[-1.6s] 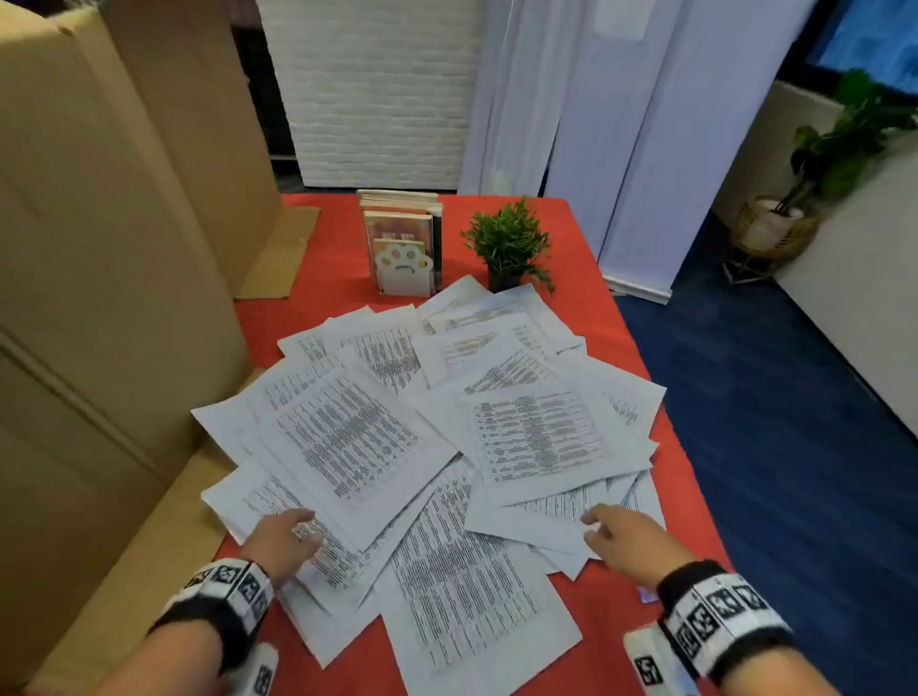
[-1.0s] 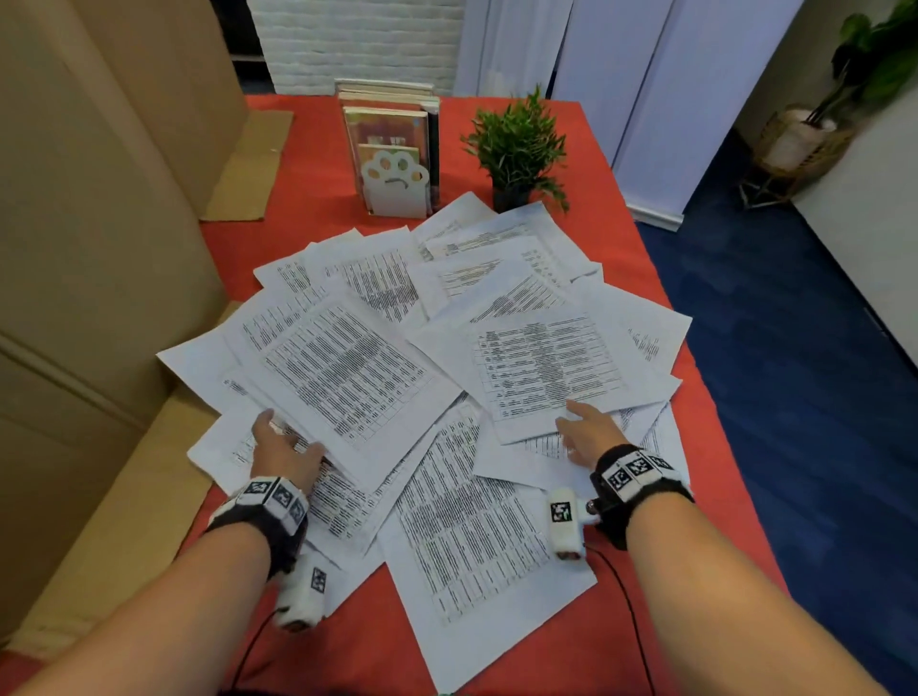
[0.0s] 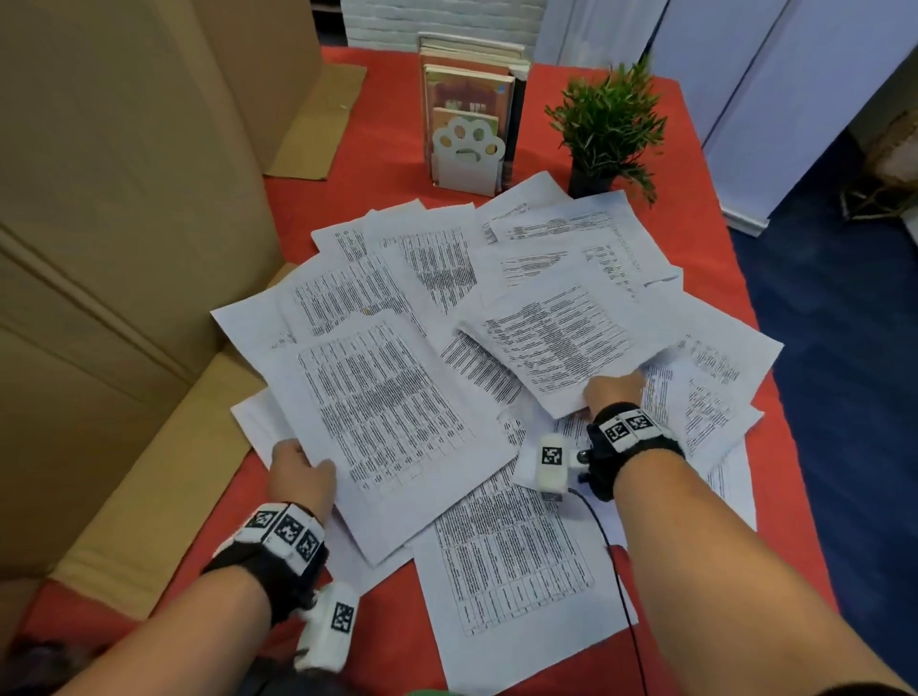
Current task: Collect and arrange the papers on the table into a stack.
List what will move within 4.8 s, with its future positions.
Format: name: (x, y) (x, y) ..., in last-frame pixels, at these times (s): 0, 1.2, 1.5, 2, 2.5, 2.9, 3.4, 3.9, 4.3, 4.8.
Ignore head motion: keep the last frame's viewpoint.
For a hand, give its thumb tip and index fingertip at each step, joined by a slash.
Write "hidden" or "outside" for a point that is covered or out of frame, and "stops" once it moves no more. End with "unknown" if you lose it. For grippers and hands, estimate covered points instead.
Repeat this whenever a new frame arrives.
stack of printed papers: (384, 416) (337, 469) (338, 478) (292, 446) (350, 397) (375, 390) (345, 430) (395, 478) (368, 478) (299, 402)
bunch of printed sheets: (562, 337) (536, 497) (489, 532) (614, 427) (610, 432) (604, 430) (625, 419) (416, 456) hidden hidden
left hand: (322, 464)/(318, 455) (256, 497)/(259, 505) (293, 505)/(275, 493) (221, 476)/(213, 471) (307, 414)/(294, 417) (327, 412)/(284, 391) (289, 459)/(266, 434) (305, 459)/(278, 444) (306, 499)/(272, 447) (200, 425)/(198, 403)
right hand: (598, 385)/(619, 371) (620, 499)/(610, 495) (559, 533)/(560, 527) (681, 485)/(681, 466) (675, 482)/(677, 480) (671, 484)/(688, 463) (687, 474)/(694, 454) (497, 481)/(479, 453) (534, 393)/(537, 356) (567, 404)/(562, 403)

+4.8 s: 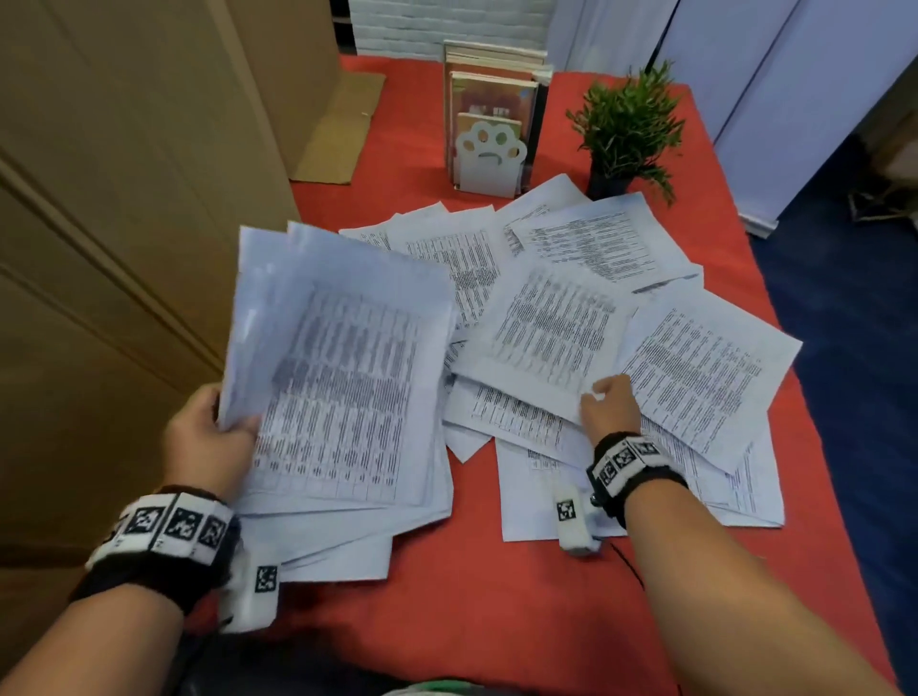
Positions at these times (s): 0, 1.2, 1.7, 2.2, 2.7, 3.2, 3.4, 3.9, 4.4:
stack of printed papers: (344, 395) (499, 459) (545, 310) (532, 402) (535, 403) (525, 404) (525, 402) (530, 416) (537, 393)
left hand: (252, 417)/(249, 396) (434, 456)/(433, 427) (463, 371)/(458, 335) (470, 393)/(440, 333) (449, 295)/(443, 288) (459, 406)/(434, 345) (439, 412)/(425, 355) (447, 425)/(448, 374) (468, 393)/(468, 375)
right hand: (596, 398)/(591, 397) (577, 500)/(564, 478) (624, 389)/(637, 366) (616, 441)/(634, 359) (641, 369)/(642, 313) (625, 417)/(645, 350) (629, 427)/(634, 362) (595, 435)/(617, 392) (592, 406)/(603, 388)

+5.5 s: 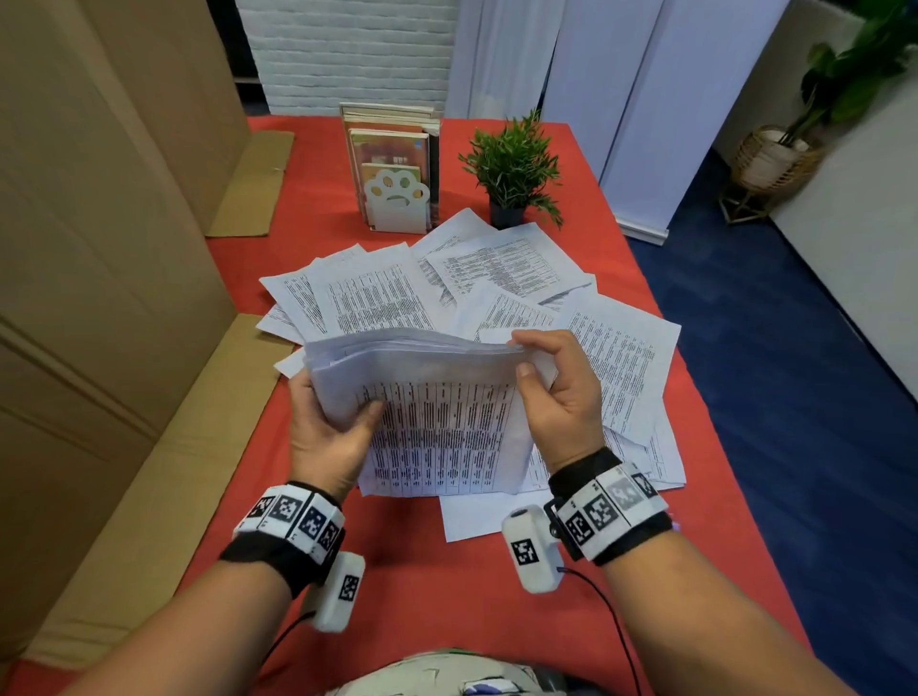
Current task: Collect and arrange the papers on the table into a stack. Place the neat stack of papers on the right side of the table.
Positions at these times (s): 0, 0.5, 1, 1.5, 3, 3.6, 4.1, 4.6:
stack of printed papers: (433, 413) (443, 400) (440, 406) (374, 420) (341, 443) (381, 446) (433, 404) (428, 415)
left hand: (385, 401)/(336, 366) (384, 405)/(371, 369) (378, 438)/(390, 424) (326, 446)/(315, 431) (288, 476)/(280, 468) (329, 454)/(323, 453) (363, 431)/(369, 417) (352, 399)/(319, 380)
right hand: (525, 368)/(519, 332) (498, 396)/(508, 353) (505, 408)/(502, 391) (631, 398)/(660, 371) (471, 416)/(458, 399) (444, 413)/(448, 386) (500, 426)/(497, 392) (524, 380)/(517, 318)

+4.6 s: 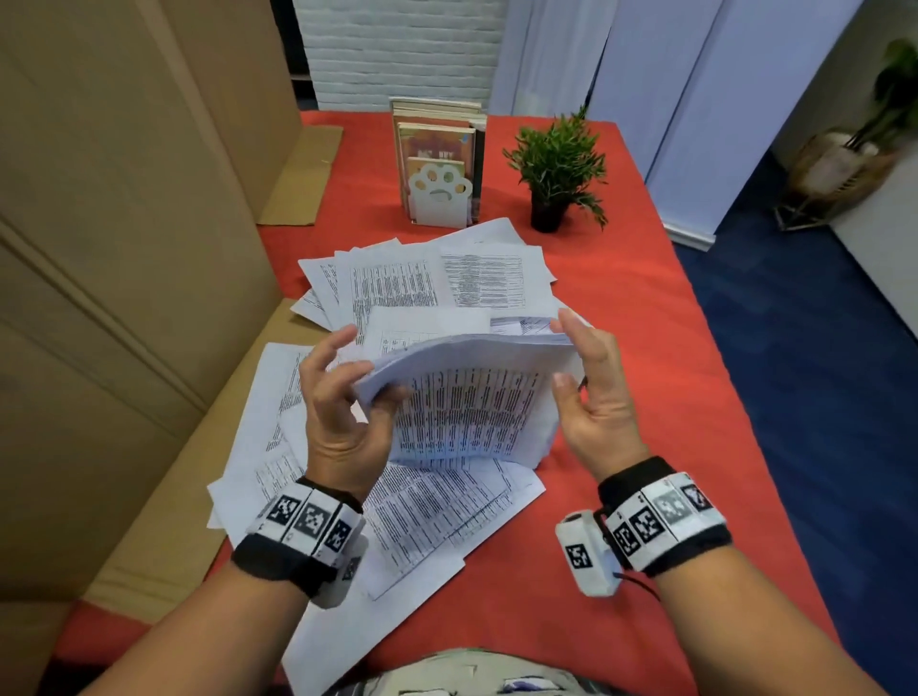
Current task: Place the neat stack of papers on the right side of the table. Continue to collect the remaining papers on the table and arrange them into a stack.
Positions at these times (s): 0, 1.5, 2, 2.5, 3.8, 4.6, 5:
stack of printed papers: (466, 402) (467, 441) (467, 470) (460, 436) (666, 411) stops
stack of printed papers: hidden hidden hidden hidden (421, 411) (403, 476) (415, 485)
left hand: (393, 382)/(365, 360) (392, 355)/(362, 380) (406, 431)/(403, 413) (409, 437)/(402, 417) (342, 482)/(300, 450) (266, 507)/(245, 479) (344, 487)/(337, 458)
right hand: (563, 375)/(561, 311) (558, 362)/(536, 314) (557, 383)/(566, 333) (529, 404)/(526, 386) (542, 402)/(536, 414) (502, 432)/(502, 442) (469, 457)/(475, 423)

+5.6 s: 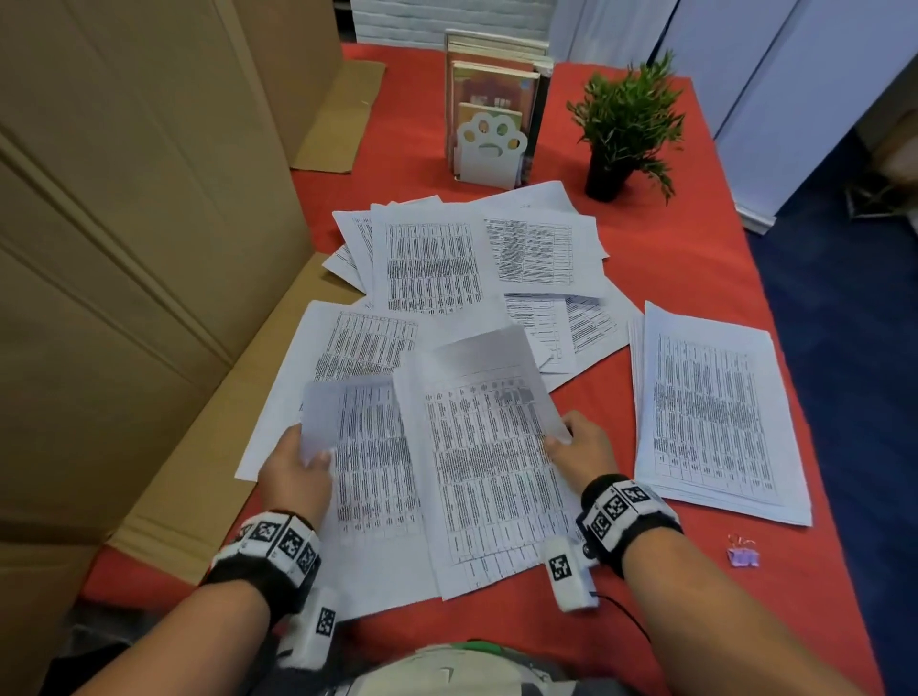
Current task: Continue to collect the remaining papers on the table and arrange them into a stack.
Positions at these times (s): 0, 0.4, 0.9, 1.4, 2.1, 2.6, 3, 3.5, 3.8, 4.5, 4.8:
stack of printed papers: (480, 459) (522, 456) (571, 408) (444, 398) (427, 357) (406, 435) (403, 463) (463, 422) (516, 428) (488, 423) (484, 436)
left hand: (322, 452)/(315, 424) (317, 398)/(306, 403) (272, 404)/(265, 412) (382, 366)/(373, 366) (373, 352)/(364, 346) (341, 426)/(337, 413) (321, 454)/(322, 452) (397, 413)/(403, 401) (397, 403)/(380, 388) (392, 489)/(404, 475) (338, 487)/(328, 448)
right hand: (552, 438)/(550, 434) (588, 444)/(580, 433) (636, 414)/(634, 395) (501, 386)/(504, 370) (552, 353)/(542, 319) (530, 458)/(524, 414) (495, 425)/(501, 402) (509, 422)/(550, 395) (570, 438)/(566, 420) (543, 419)/(543, 409) (536, 439)/(544, 427)

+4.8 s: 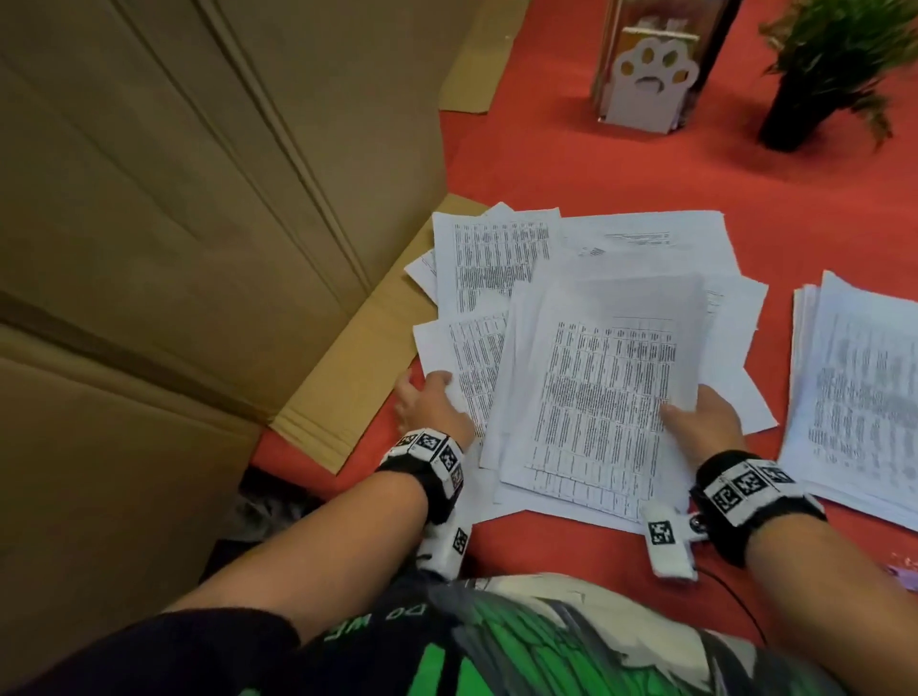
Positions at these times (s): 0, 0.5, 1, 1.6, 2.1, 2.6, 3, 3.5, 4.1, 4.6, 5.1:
stack of printed papers: (602, 395) (628, 421) (677, 406) (550, 400) (505, 391) (500, 380) (535, 379) (510, 380) (545, 369) (515, 359) (511, 374)
printed paper sheet: hidden hidden hidden hidden hidden hidden hidden (677, 376) (735, 329) (713, 355) (655, 348)
left hand: (458, 416)/(451, 379) (455, 398)/(454, 354) (489, 359)/(475, 349) (499, 381)/(465, 338) (455, 369)/(446, 345) (446, 369)/(446, 337) (474, 373)/(480, 344) (453, 360)/(450, 343) (486, 366)/(495, 339) (466, 342)/(462, 330) (461, 340)/(465, 328)
right hand: (666, 405)/(674, 395) (705, 431)/(699, 421) (743, 413)/(747, 395) (656, 390)/(652, 363) (643, 392)/(628, 374) (710, 361)/(703, 362) (655, 392)/(657, 369) (736, 413)/(759, 372) (732, 399)/(746, 383) (758, 398)/(753, 389) (718, 346)/(711, 350)

